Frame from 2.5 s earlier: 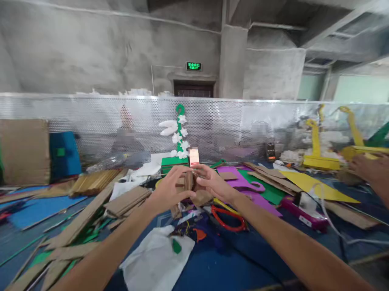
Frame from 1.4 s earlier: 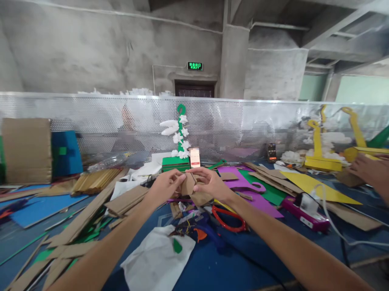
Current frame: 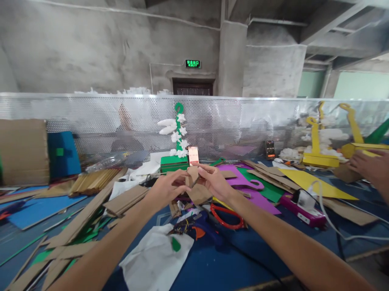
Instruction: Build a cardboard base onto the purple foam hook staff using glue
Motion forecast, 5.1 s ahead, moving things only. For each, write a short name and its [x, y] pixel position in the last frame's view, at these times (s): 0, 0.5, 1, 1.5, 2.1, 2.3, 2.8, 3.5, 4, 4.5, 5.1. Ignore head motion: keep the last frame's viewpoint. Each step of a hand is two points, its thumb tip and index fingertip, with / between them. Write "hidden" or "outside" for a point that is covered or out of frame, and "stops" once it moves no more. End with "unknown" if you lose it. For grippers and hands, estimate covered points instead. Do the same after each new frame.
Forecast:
small cardboard hexagon: [192, 175] [193, 176] [198, 179] [197, 178] [191, 167] [190, 167] [190, 170] [190, 171] [204, 167] [197, 172] [192, 173]
rectangular cardboard piece: [199, 193] [199, 193] [199, 193] [199, 193] [199, 193] [199, 193] [199, 193] [199, 193] [196, 190] [192, 186] [185, 187]
left hand: [190, 189]/[190, 179] [187, 185]/[189, 179] [188, 189]/[193, 177] [188, 188]/[193, 176] [187, 178]/[186, 168] [187, 179]/[185, 170] [186, 179]/[186, 172] [189, 182]/[187, 174] [187, 185]/[181, 175] [185, 176]/[184, 167] [182, 172]/[182, 166]
right hand: [198, 170]/[192, 164] [200, 174]/[193, 164] [208, 181]/[199, 167] [207, 180]/[199, 165] [196, 173]/[195, 158] [196, 172]/[195, 159] [194, 171]/[196, 163] [194, 172]/[197, 166] [207, 167]/[208, 161] [202, 172]/[202, 166] [197, 174]/[197, 168]

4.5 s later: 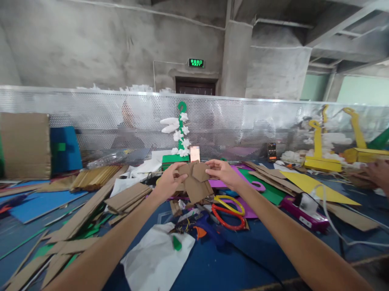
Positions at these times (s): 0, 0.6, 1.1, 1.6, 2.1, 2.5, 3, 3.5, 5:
small cardboard hexagon: [200, 171] [194, 173] [191, 174] [191, 174] [191, 174] [197, 168] [177, 190] [153, 217] [153, 217]
rectangular cardboard piece: [196, 185] [189, 185] [184, 186] [185, 186] [186, 187] [182, 182] [168, 176] [179, 171] [155, 154]
red and yellow scissors: [224, 212] [224, 212] [224, 212] [224, 212] [224, 212] [224, 212] [224, 212] [224, 212] [206, 186]
left hand: [188, 175]/[187, 166] [184, 171]/[185, 165] [186, 171]/[183, 162] [187, 171]/[183, 163] [187, 172]/[184, 165] [178, 165]/[177, 160] [168, 159]/[165, 160] [177, 166]/[169, 152] [163, 160]/[157, 157]
right hand: [205, 172]/[204, 166] [200, 173]/[199, 167] [195, 176]/[197, 169] [196, 175]/[197, 169] [195, 176]/[197, 169] [202, 169]/[203, 165] [186, 189]/[191, 179] [186, 177]/[186, 180] [198, 191]/[202, 189]

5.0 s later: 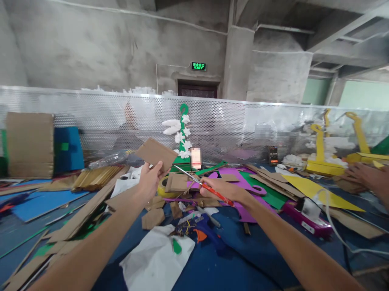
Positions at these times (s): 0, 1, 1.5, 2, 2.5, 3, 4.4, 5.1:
rectangular cardboard piece: [156, 155] [165, 155] [166, 155] [165, 156] [166, 156] [167, 157] [170, 158] [172, 161]
left hand: [164, 161]/[158, 158] [170, 164]/[167, 159] [170, 164]/[167, 160] [171, 164]/[167, 159] [170, 164]/[167, 159] [172, 166]/[170, 161] [173, 168]/[171, 163] [178, 169]/[176, 165]
right hand: [198, 193]/[202, 191] [195, 188]/[197, 188] [195, 187]/[200, 190] [194, 187]/[201, 191] [193, 185]/[202, 192] [190, 188]/[197, 193] stops

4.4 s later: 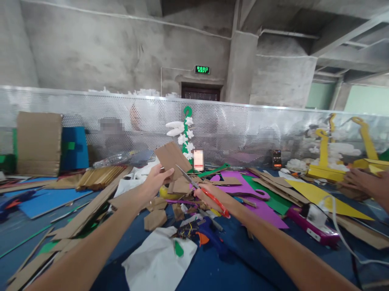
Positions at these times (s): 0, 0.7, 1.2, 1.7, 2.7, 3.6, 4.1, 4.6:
rectangular cardboard piece: [173, 160] [176, 163] [176, 163] [178, 165] [179, 169] stops
left hand: [177, 169]/[175, 164] [182, 171]/[180, 167] [181, 172]/[179, 168] [183, 173]/[181, 170] [176, 168]/[176, 166] stops
right hand: [194, 190]/[199, 198] [191, 189]/[201, 199] [192, 189]/[199, 198] [191, 188]/[200, 199] [191, 190]/[193, 192] [191, 191]/[197, 190] [192, 194]/[189, 177] [193, 188]/[189, 177]

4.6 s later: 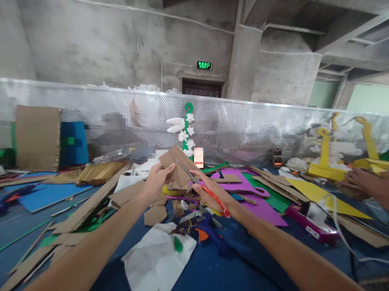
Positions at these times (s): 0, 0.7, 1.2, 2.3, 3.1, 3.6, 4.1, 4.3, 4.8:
rectangular cardboard piece: [177, 166] [178, 166] [179, 166] [179, 169] [182, 171] [183, 173] stops

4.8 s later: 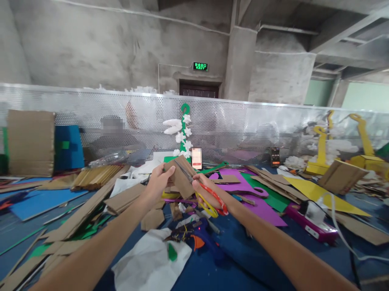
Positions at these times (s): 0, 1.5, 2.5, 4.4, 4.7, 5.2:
small cardboard hexagon: [153, 219] [153, 219] [153, 219] [154, 220] [151, 223] [153, 208]
rectangular cardboard piece: [181, 177] [183, 181] [163, 195] [131, 215] stops
red and yellow scissors: [202, 191] hidden [236, 217] stops
purple foam hook staff with cardboard base: [230, 187] [230, 187] [230, 187] [224, 186] [226, 183] [229, 168]
left hand: [179, 167]/[175, 168] [181, 166]/[177, 168] [171, 180]/[168, 179] [148, 225]/[157, 210] [147, 230]/[156, 215] [153, 207]/[156, 201]

